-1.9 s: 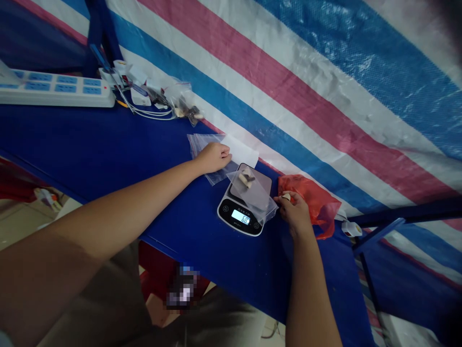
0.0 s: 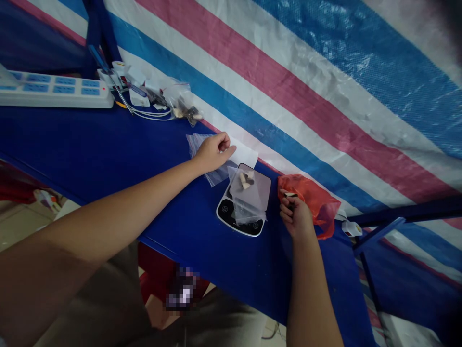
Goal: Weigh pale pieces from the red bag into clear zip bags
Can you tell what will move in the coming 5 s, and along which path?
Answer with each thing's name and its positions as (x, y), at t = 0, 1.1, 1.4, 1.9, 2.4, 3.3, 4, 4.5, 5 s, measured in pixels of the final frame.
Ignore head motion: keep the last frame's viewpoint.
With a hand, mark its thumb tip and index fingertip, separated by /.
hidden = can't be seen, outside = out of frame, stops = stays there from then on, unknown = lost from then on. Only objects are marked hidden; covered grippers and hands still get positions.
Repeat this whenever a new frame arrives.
clear zip bag: (247, 196) (280, 202) (290, 195) (292, 198) (288, 200) (265, 196) stops
pale piece with dark edge: (290, 195) (300, 191) (306, 191) (300, 196) (282, 196) (260, 196) stops
left hand: (233, 149)/(225, 150) (275, 215)/(301, 190) (294, 208)/(307, 178) (292, 210)/(309, 187) (288, 206)/(306, 189) (233, 161)/(231, 163) stops
right hand: (286, 197)/(283, 191) (294, 193)/(296, 190) (302, 196)/(302, 192) (297, 203)/(298, 200) (311, 194)/(306, 195) (284, 197)/(294, 192) (288, 198)/(294, 193) (297, 200)/(300, 196) (301, 200)/(302, 194)

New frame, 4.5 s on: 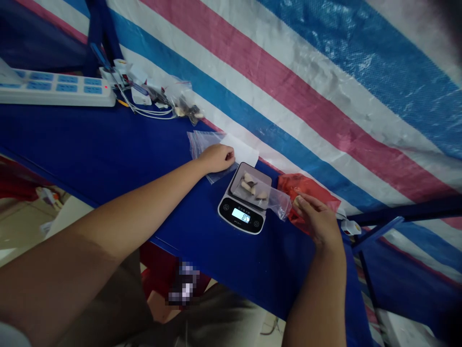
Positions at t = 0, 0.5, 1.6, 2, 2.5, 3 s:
flat pale piece: (297, 202) (296, 197) (285, 206) (271, 196) hidden hidden
right hand: (297, 198)/(300, 195) (301, 198)/(302, 193) (292, 207)/(293, 205) (277, 200)/(278, 197) (310, 207)/(310, 210) (324, 204)/(323, 204)

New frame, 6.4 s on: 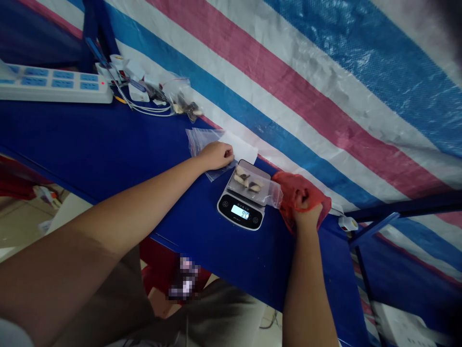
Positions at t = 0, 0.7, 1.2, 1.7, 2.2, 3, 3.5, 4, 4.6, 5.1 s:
small pale piece: hidden hidden (308, 192) (288, 198) (279, 192) (261, 191) (261, 191) (261, 191) hidden hidden
left hand: (232, 157)/(230, 159) (232, 158)/(231, 159) (232, 157)/(230, 159) (233, 154)/(232, 156) (242, 148)/(237, 153) (236, 137)/(228, 146) (238, 138)/(221, 144) (244, 152)/(227, 157) (254, 178)/(243, 175) (264, 154)/(261, 159)

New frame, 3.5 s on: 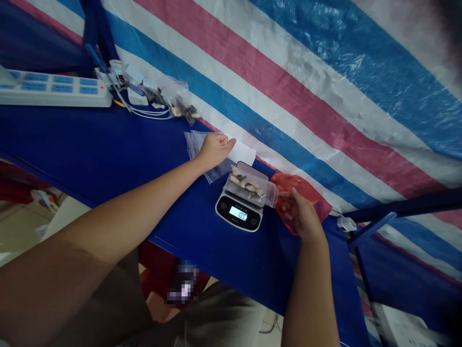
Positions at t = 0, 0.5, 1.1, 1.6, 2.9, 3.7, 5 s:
clear zip bag: (253, 186) (253, 186) (255, 187) (257, 180) (253, 182) (260, 194) (260, 196)
left hand: (235, 140)/(218, 147) (241, 154)/(225, 159) (251, 179)/(241, 177) (261, 156)/(258, 160) (240, 159)/(235, 158) (259, 210)/(275, 190) (261, 207)/(280, 190)
right hand: (290, 187)/(280, 195) (288, 196)/(279, 194) (264, 196)/(262, 186) (263, 195)/(267, 183) (291, 201)/(290, 208) (291, 205)/(293, 215) (260, 195)/(260, 194)

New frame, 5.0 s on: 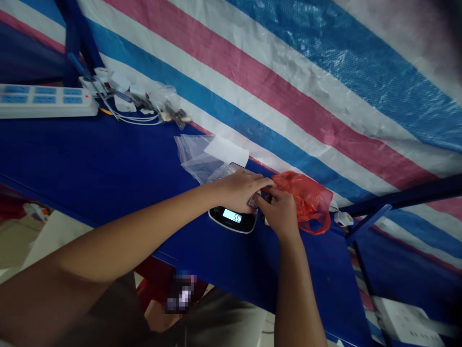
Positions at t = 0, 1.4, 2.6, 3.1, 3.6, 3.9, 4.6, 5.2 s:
clear zip bag: (251, 198) (253, 193) (254, 193) (254, 193) (252, 194) (253, 195) (259, 183) (267, 203)
red plastic bag: (306, 200) (306, 200) (300, 194) (299, 194) (299, 200) stops
left hand: (255, 208)/(273, 190) (259, 202)/(272, 183) (259, 202)/(272, 184) (260, 202)/(273, 184) (258, 203)/(273, 185) (258, 205)/(274, 188) (271, 195)/(282, 156) (265, 224)/(293, 192)
right hand: (253, 196)/(253, 195) (307, 190)/(293, 200) (304, 158)/(298, 171) (298, 206)/(296, 213) (266, 209)/(267, 212) (274, 204)/(271, 213) (265, 165)/(262, 169) (294, 214)/(288, 215)

